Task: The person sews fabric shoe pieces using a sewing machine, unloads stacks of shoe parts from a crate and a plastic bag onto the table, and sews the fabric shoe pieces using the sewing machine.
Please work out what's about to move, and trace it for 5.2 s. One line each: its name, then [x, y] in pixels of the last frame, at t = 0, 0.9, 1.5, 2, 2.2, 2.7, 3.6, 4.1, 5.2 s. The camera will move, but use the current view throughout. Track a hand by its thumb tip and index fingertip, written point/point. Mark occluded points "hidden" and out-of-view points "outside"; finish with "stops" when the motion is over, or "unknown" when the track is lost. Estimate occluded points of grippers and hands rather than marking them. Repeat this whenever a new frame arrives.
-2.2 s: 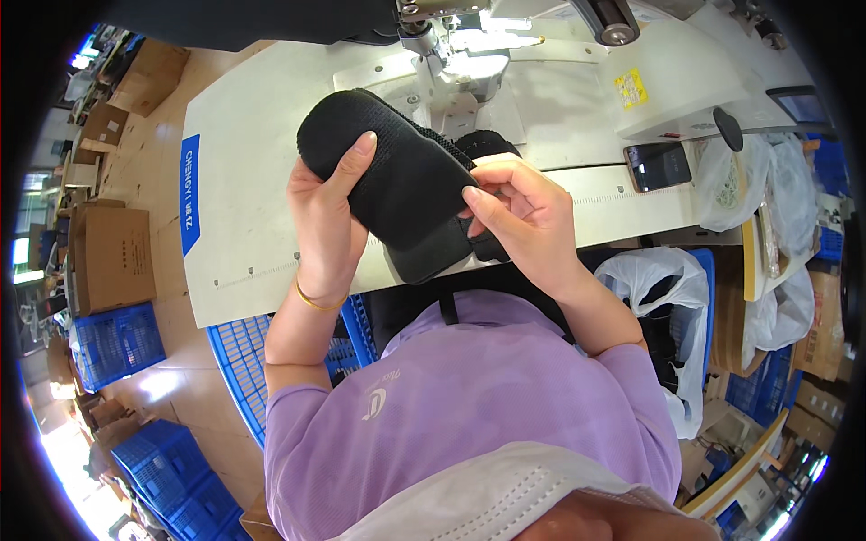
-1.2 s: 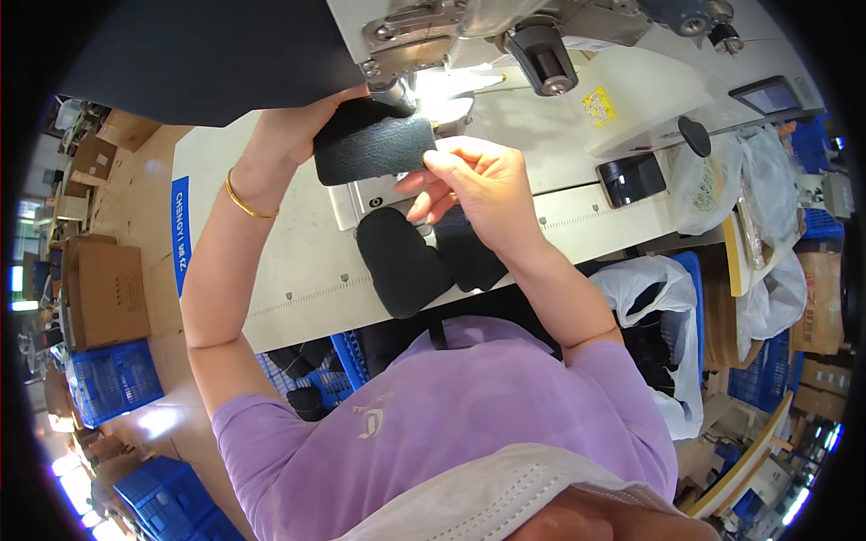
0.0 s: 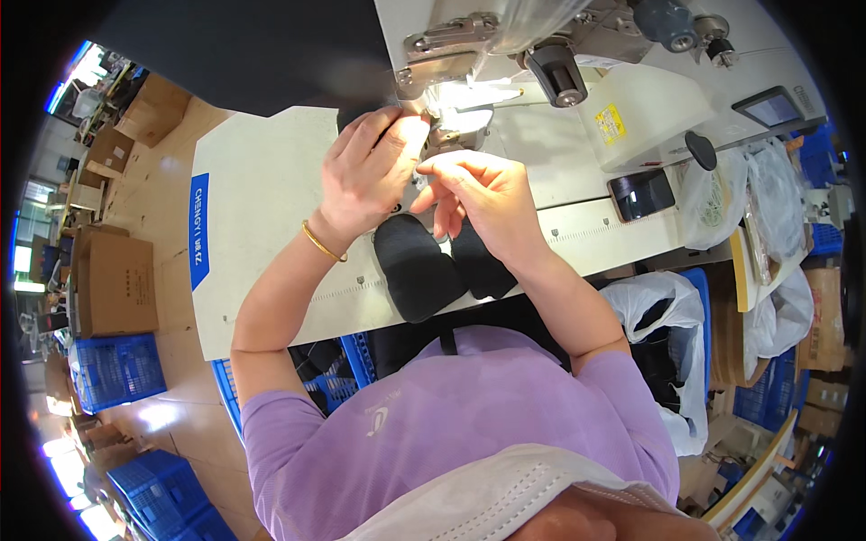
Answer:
black layered shoe tongue piece: [363, 118] [407, 160] [402, 154] [403, 163] [392, 153] [342, 127] [390, 151] [401, 154] [387, 113]
black mesh shoe tongue piece: [482, 262] [482, 262] [482, 262] [482, 262] [482, 262] [482, 262] [482, 262] [482, 262] [484, 232]
left hand: [400, 154]/[419, 127] [410, 159]/[424, 130] [415, 202]/[427, 168] [426, 223]/[443, 201] [431, 206]/[438, 181] [408, 160]/[420, 135] [353, 191]/[387, 159] [413, 213]/[434, 180] [387, 66]/[393, 52]
right hand: [437, 167]/[422, 178] [422, 176]/[410, 175] [455, 199]/[439, 201] [456, 199]/[445, 208] [461, 182]/[447, 192] [450, 151]/[435, 164] [444, 191]/[430, 191] [450, 197]/[423, 199] [491, 245]/[515, 196]

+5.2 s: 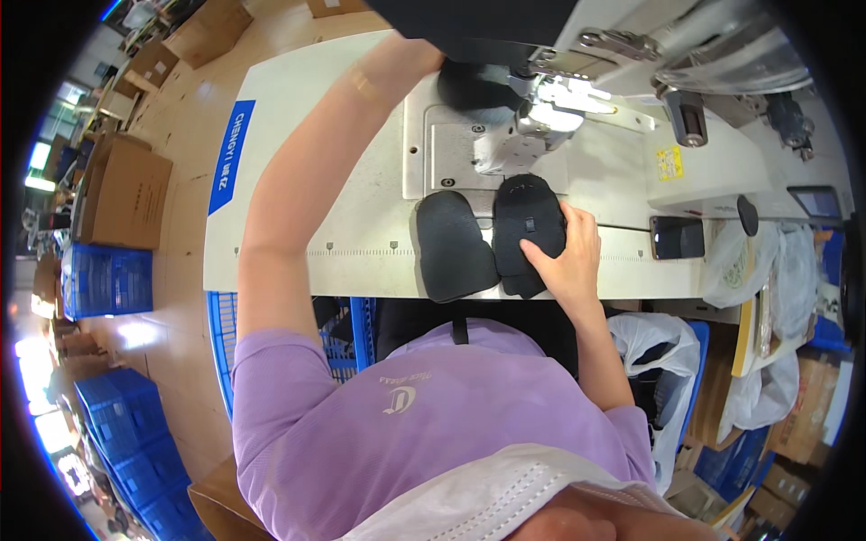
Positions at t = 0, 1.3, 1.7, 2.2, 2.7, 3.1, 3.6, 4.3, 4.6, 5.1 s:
smooth black fabric shoe piece: [453, 248] [452, 200] [450, 192] [480, 132] [489, 125] [479, 100] [460, 83] [484, 103] [481, 124] [483, 140]
black mesh shoe tongue piece: [528, 230] [510, 188] [513, 187] hidden hidden hidden hidden hidden hidden hidden
left hand: [492, 41]/[499, 30] [461, 167]/[457, 153] [447, 158]/[438, 136] [482, 81]/[479, 65] [463, 67]/[457, 33] [466, 139]/[495, 123] [480, 132]/[500, 108] [470, 118]/[494, 104] [489, 168]/[515, 151] [489, 207]/[512, 194]
right hand: [529, 244]/[564, 204] [519, 221]/[516, 203] [523, 231]/[528, 229] [532, 167]/[517, 168] [529, 154]/[513, 165] [526, 141]/[509, 156] [527, 147]/[506, 152] [513, 172]/[495, 174] [514, 189]/[496, 189] [523, 194]/[509, 202]

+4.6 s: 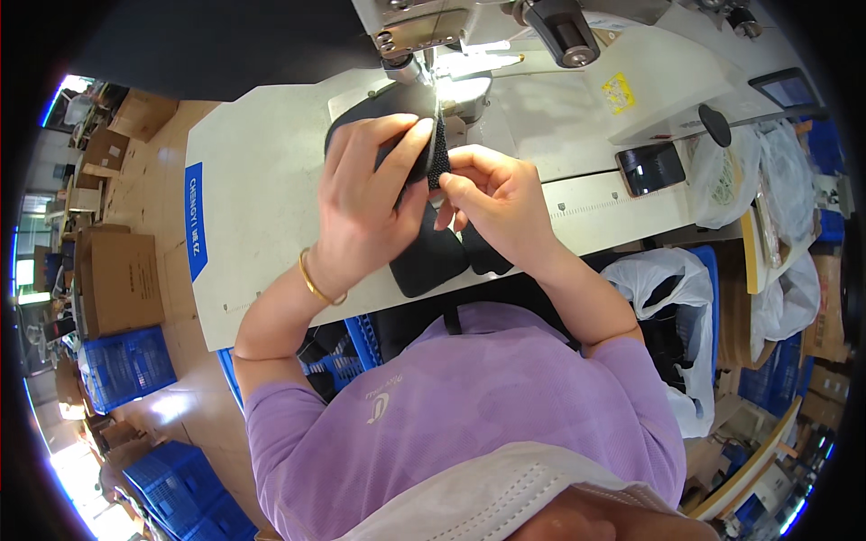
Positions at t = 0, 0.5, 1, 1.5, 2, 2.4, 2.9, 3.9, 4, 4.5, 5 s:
smooth black fabric shoe piece: [386, 122] [392, 137] [358, 111] [331, 98] [344, 97] [385, 130] [389, 121] [396, 126] [397, 126] hidden hidden
smooth black fabric shoe piece: [429, 261] [429, 261] [429, 261] [429, 261] [429, 261] [429, 261] [429, 261] [429, 261] [429, 261] [429, 261] [401, 217]
black mesh shoe tongue piece: [486, 252] [486, 252] [486, 252] [486, 252] [486, 252] [486, 252] [486, 252] [486, 252] [486, 252] [488, 209] [486, 195]
left hand: [412, 161]/[429, 137] [425, 200]/[440, 181] [407, 152]/[421, 122] [395, 115]/[411, 90] [398, 116]/[417, 85] [371, 183]/[394, 148] [426, 193]/[442, 142] [382, 139]/[347, 94] [319, 110]/[327, 90] [401, 198]/[351, 166] [398, 197]/[399, 177]
right hand: [444, 174]/[428, 179] [453, 177]/[443, 189] [450, 129]/[433, 147] [445, 135]/[426, 146] [432, 157]/[418, 169] [427, 172]/[409, 154] [447, 166]/[423, 160] [476, 164]/[468, 146] [496, 202]/[520, 156] [493, 219]/[519, 191] [531, 173]/[530, 155]

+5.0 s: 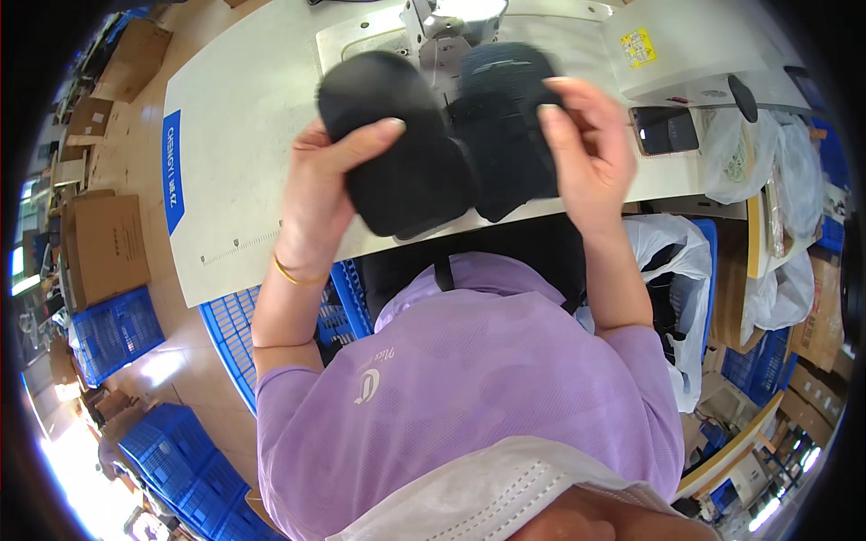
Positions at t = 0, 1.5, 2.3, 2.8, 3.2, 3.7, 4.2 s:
smooth black fabric shoe piece: [395, 146] [397, 36] [402, 31] [393, 22] [389, 2] outside [405, 39]
left hand: [393, 127]/[395, 105] outside [425, 60]/[414, 20] [395, 84]/[425, 51] [398, 68]/[419, 33] [398, 49]/[421, 10] [384, 56]/[420, 26]
right hand: [548, 112]/[548, 91] [475, 60]/[460, 68] [454, 66]/[437, 73] [429, 100]/[403, 67] [416, 93]/[393, 44] [404, 76]/[396, 20] [416, 81]/[402, 36]

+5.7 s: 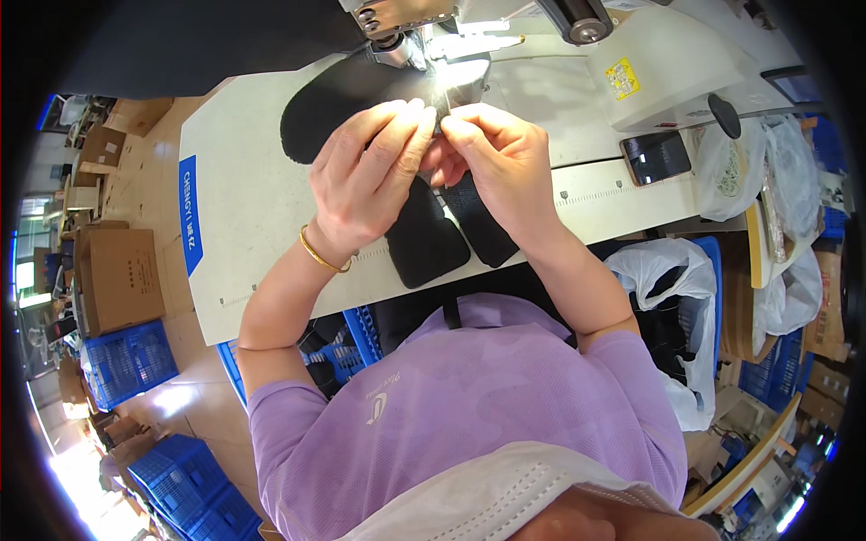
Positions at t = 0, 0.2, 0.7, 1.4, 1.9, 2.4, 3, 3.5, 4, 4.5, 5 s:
smooth black fabric shoe piece: [359, 103] [343, 87] [321, 83] [392, 114] [384, 103] [381, 76] [386, 116] hidden hidden hidden hidden
smooth black fabric shoe piece: [426, 238] [426, 238] [426, 238] [426, 238] [426, 238] [426, 238] [426, 238] [426, 238] [426, 238] [387, 251] [368, 229]
black mesh shoe tongue piece: [482, 223] [482, 223] [482, 223] [482, 223] [482, 223] [482, 223] [482, 223] [482, 223] [495, 197] [515, 182] [428, 189]
left hand: [411, 145]/[424, 118] [407, 127]/[415, 100] [391, 106]/[407, 74] [367, 131]/[395, 93] [410, 183]/[428, 121] [406, 130]/[419, 86] [344, 81]/[357, 70] [316, 41]/[321, 36] [386, 162]/[355, 157] [386, 199]/[343, 158] [368, 168]/[358, 150]
right hand: [450, 123]/[430, 137] [442, 105]/[420, 121] [450, 120]/[429, 131] [413, 149]/[403, 147] [428, 163]/[417, 171] [423, 125]/[396, 134] [456, 162]/[439, 152] [537, 204]/[526, 193] [484, 206]/[514, 161] [555, 168]/[579, 140] [461, 213]/[460, 207]

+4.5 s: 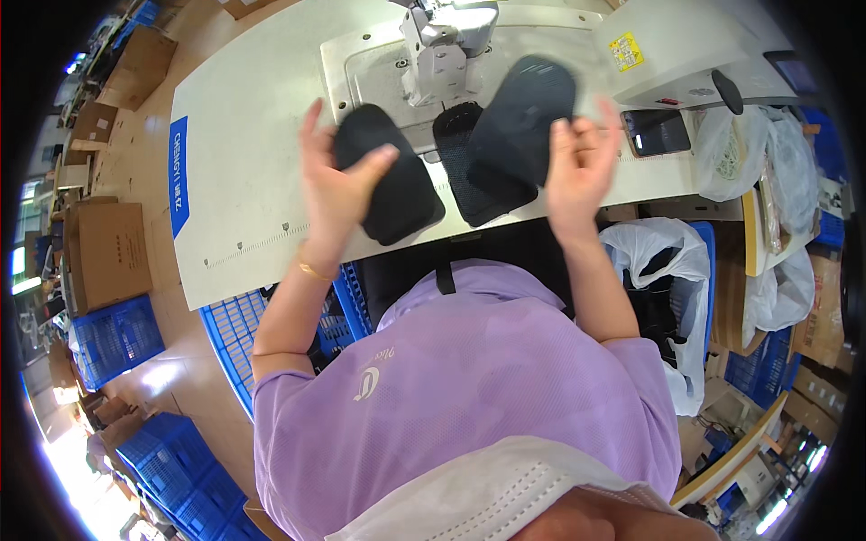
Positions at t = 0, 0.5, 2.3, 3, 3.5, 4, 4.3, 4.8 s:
smooth black fabric shoe piece: [387, 176] [381, 135] [389, 51] [391, 33] [383, 20] [373, 14] [370, 11] [375, 6]
black mesh shoe tongue piece: [524, 119] [437, 113] hidden hidden hidden hidden hidden hidden
left hand: [383, 148]/[341, 106] [369, 108]/[360, 91] [373, 4]/outside [407, 83]/[424, 50] [398, 86]/[415, 50] [398, 68]/[419, 30] [398, 60]/[412, 24] [400, 50]/[411, 23]
right hand: [559, 127]/[583, 101] [462, 158]/[462, 152] [448, 61]/[437, 63] [435, 94]/[410, 67] [413, 106]/[397, 56] [403, 91]/[394, 37] [400, 87]/[399, 29] [414, 84]/[405, 36]

